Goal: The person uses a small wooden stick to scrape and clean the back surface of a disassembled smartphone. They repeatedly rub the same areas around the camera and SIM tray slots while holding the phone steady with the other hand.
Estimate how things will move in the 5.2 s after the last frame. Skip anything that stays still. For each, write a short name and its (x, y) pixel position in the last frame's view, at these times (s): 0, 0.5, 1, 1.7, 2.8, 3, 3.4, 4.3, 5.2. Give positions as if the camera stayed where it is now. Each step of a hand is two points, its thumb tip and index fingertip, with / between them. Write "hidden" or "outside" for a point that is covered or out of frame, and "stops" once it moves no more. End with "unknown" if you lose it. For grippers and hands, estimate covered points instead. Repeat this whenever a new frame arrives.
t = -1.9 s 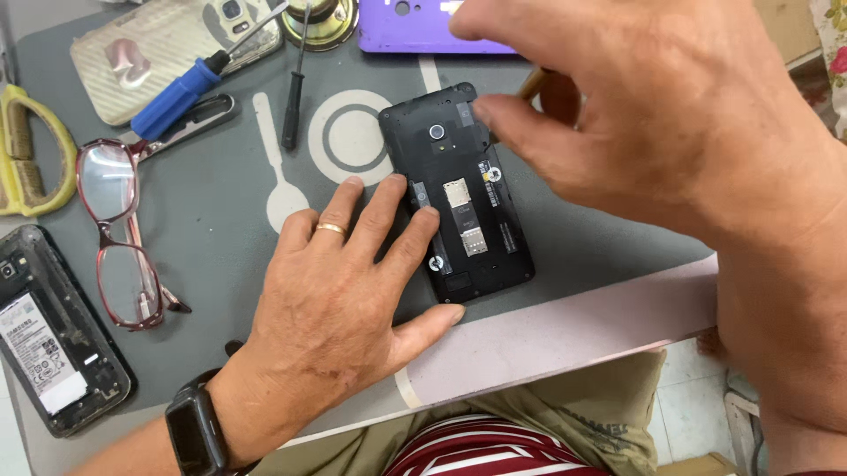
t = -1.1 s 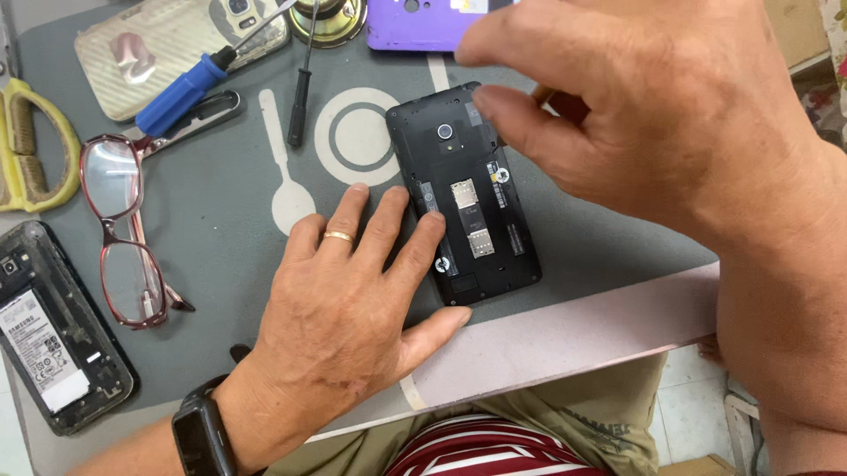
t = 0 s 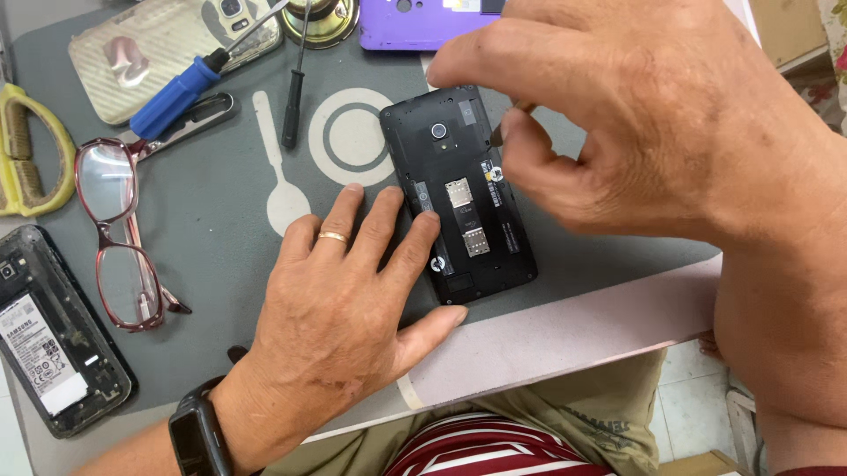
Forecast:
thin brown stick-like tool: (524, 107) (527, 98) (536, 94) (531, 101) (531, 91) (530, 92) (533, 93) (469, 142) (407, 140)
right hand: (538, 96)/(450, 76) (527, 70)/(463, 72) (529, 77)/(464, 57) (531, 71)/(470, 51) (531, 73)/(460, 45) (539, 74)/(460, 48) (512, 70)/(464, 47) (449, 116)/(412, 95) (355, 119)/(338, 112)

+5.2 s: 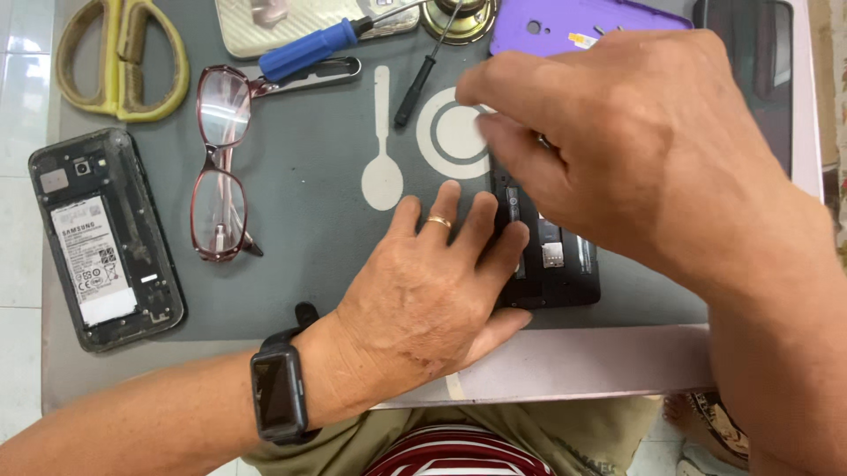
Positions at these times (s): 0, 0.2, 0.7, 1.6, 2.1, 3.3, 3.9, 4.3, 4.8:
right hand: (502, 112)/(486, 101) (569, 136)/(474, 97) (544, 126)/(485, 106) (567, 150)/(485, 131) (545, 121)/(516, 84) (576, 151)/(487, 124) (513, 123)/(492, 90) (522, 131)/(493, 88) (536, 135)/(495, 93)

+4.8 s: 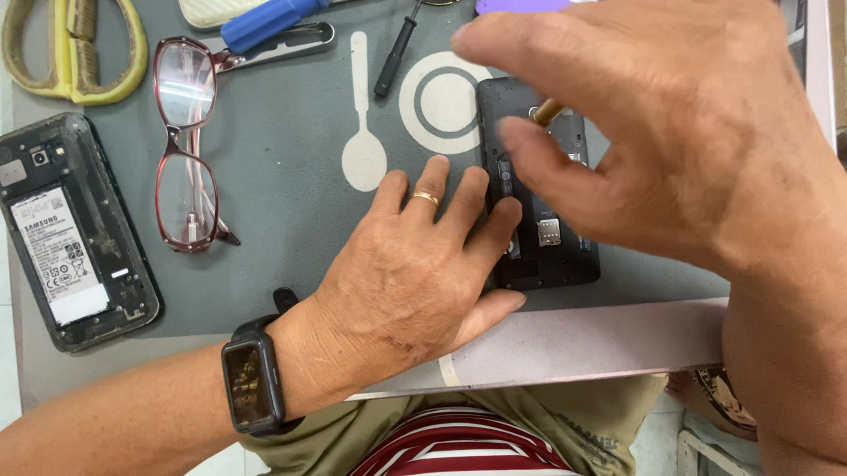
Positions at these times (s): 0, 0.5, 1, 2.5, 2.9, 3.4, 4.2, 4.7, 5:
thin brown stick-like tool: (548, 111) (561, 107) (557, 102) (560, 102) (544, 116) (544, 80) (536, 142) (548, 119) (556, 104)
left hand: (512, 304)/(501, 203) (515, 303)/(504, 201) (516, 303)/(503, 201) (522, 296)/(492, 227) (500, 268)/(496, 242) (530, 287)/(507, 243) (564, 382)/(548, 343) (544, 389)/(531, 354) (539, 390)/(533, 353)
right hand: (524, 97)/(475, 49) (531, 81)/(487, 61) (515, 85)/(482, 46) (536, 93)/(486, 41) (566, 118)/(472, 66) (519, 81)/(467, 42) (524, 123)/(477, 100) (528, 117)/(455, 99) (519, 94)/(481, 61)

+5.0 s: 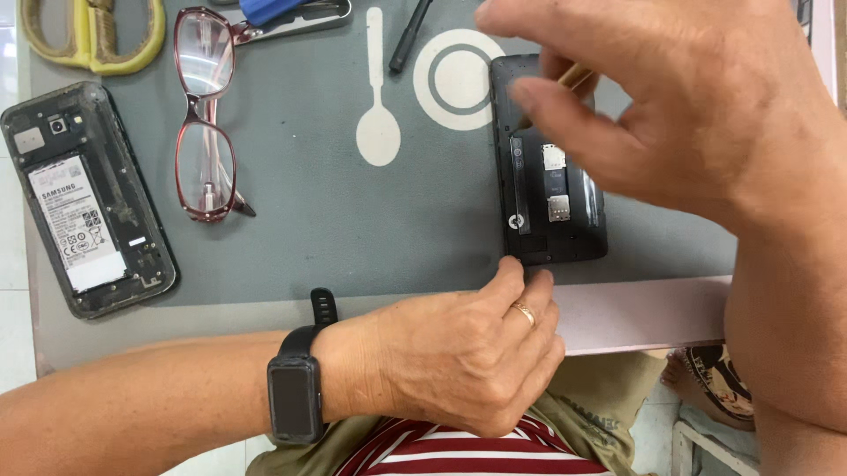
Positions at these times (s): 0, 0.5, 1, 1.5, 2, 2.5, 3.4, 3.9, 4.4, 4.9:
thin brown stick-like tool: (573, 78) (566, 88) (572, 74) (570, 102) (556, 107) (567, 83) (561, 93) (561, 94) (556, 101) (552, 108)
left hand: (551, 358)/(544, 325) (555, 366)/(550, 330) (562, 342)/(554, 308) (561, 352)/(551, 309) (548, 344)/(548, 307) (553, 342)/(551, 305) (573, 338)/(552, 309) (573, 344)/(553, 311) (468, 190)/(415, 176) (423, 166)/(469, 143)
right hand: (536, 68)/(501, 35) (571, 68)/(490, 34) (531, 60)/(506, 20) (542, 69)/(501, 61) (567, 94)/(468, 56) (551, 59)/(486, 42) (526, 72)/(503, 41) (551, 65)/(494, 33) (565, 101)/(471, 58) (549, 106)/(463, 77)

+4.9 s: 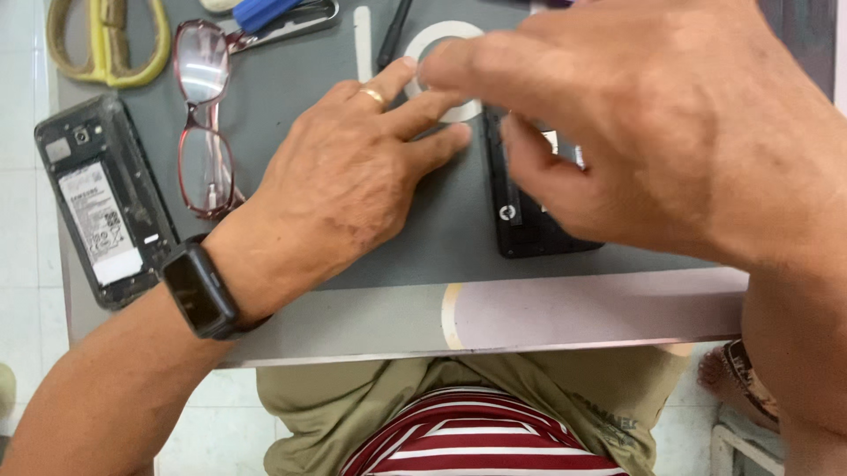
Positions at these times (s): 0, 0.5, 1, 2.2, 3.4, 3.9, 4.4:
left hand: (413, 160)/(459, 134) (406, 132)/(471, 94) (427, 127)/(470, 88) (442, 122)/(481, 87) (440, 119)/(473, 87) (445, 121)/(478, 84) (443, 124)/(474, 91)
right hand: (524, 93)/(433, 68) (519, 66)/(505, 85) (543, 55)/(492, 65) (524, 64)/(486, 60) (519, 74)/(483, 44) (526, 83)/(470, 48) (559, 89)/(484, 59)

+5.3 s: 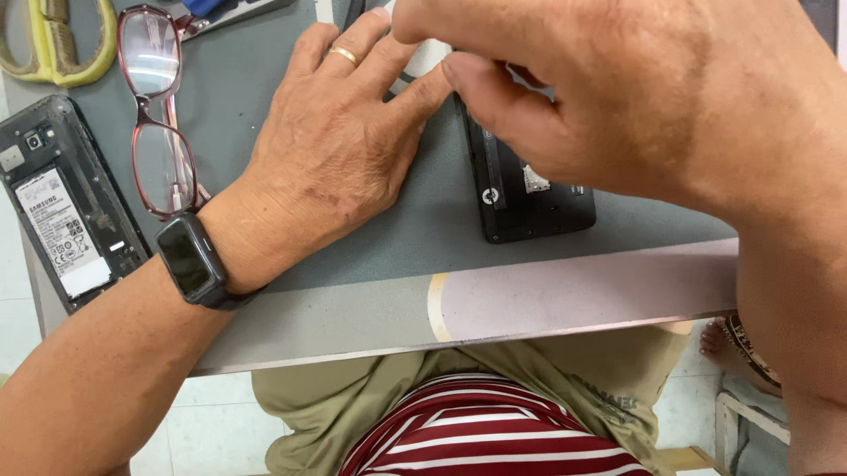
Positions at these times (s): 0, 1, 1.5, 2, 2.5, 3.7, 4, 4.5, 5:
thin brown stick-like tool: hidden (499, 92) (547, 253) (543, 232) (536, 238) (503, 243) (494, 245) (506, 236) hidden
left hand: (410, 99)/(452, 64) (412, 101)/(460, 70) (403, 108)/(447, 73) (403, 105)/(447, 67) (413, 102)/(449, 71) (414, 116)/(466, 86) (418, 118)/(462, 81) (412, 109)/(456, 79) (415, 112)/(454, 63)
right hand: (571, 57)/(491, 41) (666, 57)/(605, 47) (599, 205)/(530, 213) (591, 182)/(525, 177) (584, 178)/(516, 195) (523, 282)/(439, 270) (511, 221)/(464, 210) (513, 203)/(471, 167) (518, 266)/(416, 259)

